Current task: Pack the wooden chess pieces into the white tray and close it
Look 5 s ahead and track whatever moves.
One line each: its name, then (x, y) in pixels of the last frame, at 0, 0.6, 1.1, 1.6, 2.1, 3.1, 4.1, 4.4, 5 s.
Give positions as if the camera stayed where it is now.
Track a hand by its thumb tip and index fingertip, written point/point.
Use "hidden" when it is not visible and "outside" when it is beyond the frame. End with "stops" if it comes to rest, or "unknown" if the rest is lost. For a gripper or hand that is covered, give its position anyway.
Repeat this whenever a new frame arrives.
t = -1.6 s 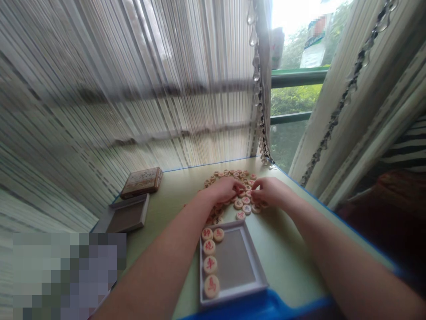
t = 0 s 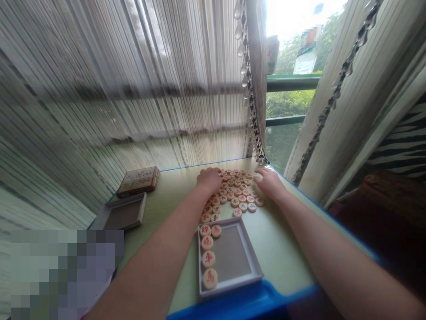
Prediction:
round wooden chess piece with red character: hidden hidden hidden (227, 169) (232, 165) (232, 168) (229, 168) (227, 168) (213, 203)
left hand: (218, 177)/(221, 172) (203, 179)/(206, 174) (214, 174)/(219, 171) (230, 172)/(229, 168) (232, 166)/(234, 167) (233, 167)/(233, 171) (230, 166)/(229, 166) (227, 166)/(227, 169) (202, 206)/(204, 198)

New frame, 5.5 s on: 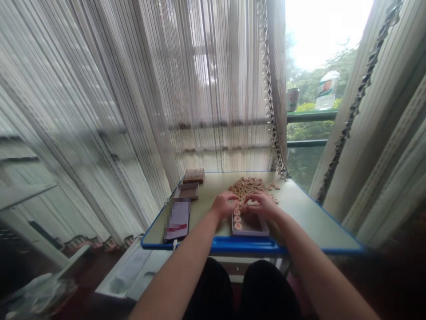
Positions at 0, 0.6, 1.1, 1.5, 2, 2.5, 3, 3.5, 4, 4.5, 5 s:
left hand: (236, 201)/(239, 199) (237, 203)/(241, 203) (227, 195)/(231, 197) (224, 190)/(227, 189) (239, 183)/(239, 183) (240, 185)/(237, 185) (239, 186)/(237, 186) (238, 182)/(238, 181) (238, 181)/(237, 180) (243, 177)/(242, 177) (237, 175)/(239, 179)
right hand: (246, 207)/(244, 203) (245, 209)/(242, 205) (250, 203)/(247, 201) (249, 192)/(246, 190) (244, 185)/(243, 185) (245, 185)/(244, 186) (247, 184)/(246, 184) (245, 184)/(244, 182) (244, 185)/(243, 183) (244, 181)/(243, 177) (243, 181)/(243, 178)

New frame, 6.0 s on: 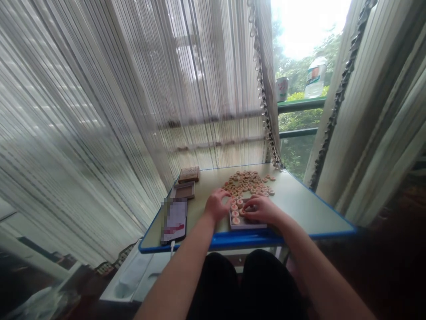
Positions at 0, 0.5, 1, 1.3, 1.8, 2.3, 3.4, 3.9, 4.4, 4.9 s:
left hand: (231, 199)/(231, 198) (230, 198)/(231, 198) (230, 200)/(230, 201) (231, 200)/(231, 201) (231, 200)/(231, 201) (232, 197)/(230, 202) (231, 196)/(229, 205) (229, 193)/(230, 199) (228, 165)/(228, 163) (247, 176)/(248, 177)
right hand: (244, 214)/(244, 210) (244, 213)/(245, 211) (249, 209)/(248, 212) (248, 211)/(246, 213) (249, 212)/(246, 213) (249, 212)/(245, 213) (251, 207)/(247, 206) (251, 207)/(246, 204) (244, 173)/(241, 168) (253, 180)/(251, 181)

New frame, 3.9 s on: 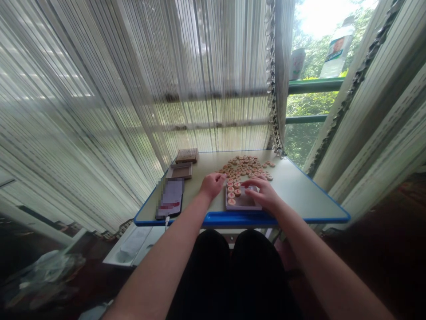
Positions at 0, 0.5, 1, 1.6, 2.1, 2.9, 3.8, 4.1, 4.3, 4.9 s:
round wooden chess piece with red character: hidden hidden hidden hidden (250, 170) (251, 161) (250, 157) (247, 157) (242, 157) (234, 186)
left hand: (225, 175)/(225, 181) (226, 147)/(226, 146) (245, 160)/(245, 161) (248, 168)/(248, 168) (249, 170)/(249, 169) (251, 164)/(255, 157) (250, 158)/(251, 155) (248, 157)/(247, 155) (245, 159)/(244, 156) (232, 185)/(231, 181)
right hand: (246, 189)/(241, 186) (242, 156)/(238, 152) (250, 164)/(248, 166) (254, 169)/(254, 169) (253, 169)/(254, 170) (253, 159)/(255, 163) (250, 156)/(250, 155) (248, 155)/(247, 154) (244, 156)/(242, 155) (238, 188)/(237, 185)

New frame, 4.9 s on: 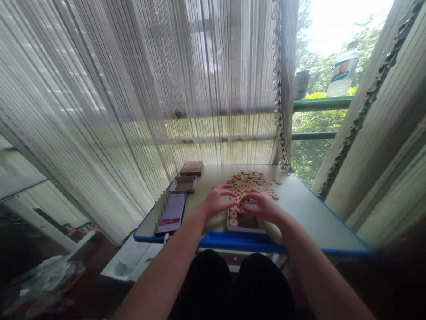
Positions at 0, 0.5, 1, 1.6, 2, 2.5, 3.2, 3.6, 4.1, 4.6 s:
round wooden chess piece with red character: hidden hidden hidden hidden hidden hidden (262, 188) (263, 179) stops
left hand: (236, 203)/(235, 198) (237, 209)/(239, 210) (236, 207)/(241, 208) (232, 202)/(239, 202) (244, 183)/(247, 181) (261, 180)/(263, 180) (262, 188)/(260, 188) (264, 178)/(262, 179) (259, 176)/(261, 173) (261, 178)/(263, 175)
right hand: (242, 207)/(241, 203) (242, 212)/(241, 208) (242, 211)/(242, 209) (262, 188)/(258, 180) (267, 192)/(263, 192) (267, 182)/(266, 180) (264, 189)/(261, 188) (263, 183)/(263, 180) (262, 180)/(264, 177) (263, 179)/(264, 177)

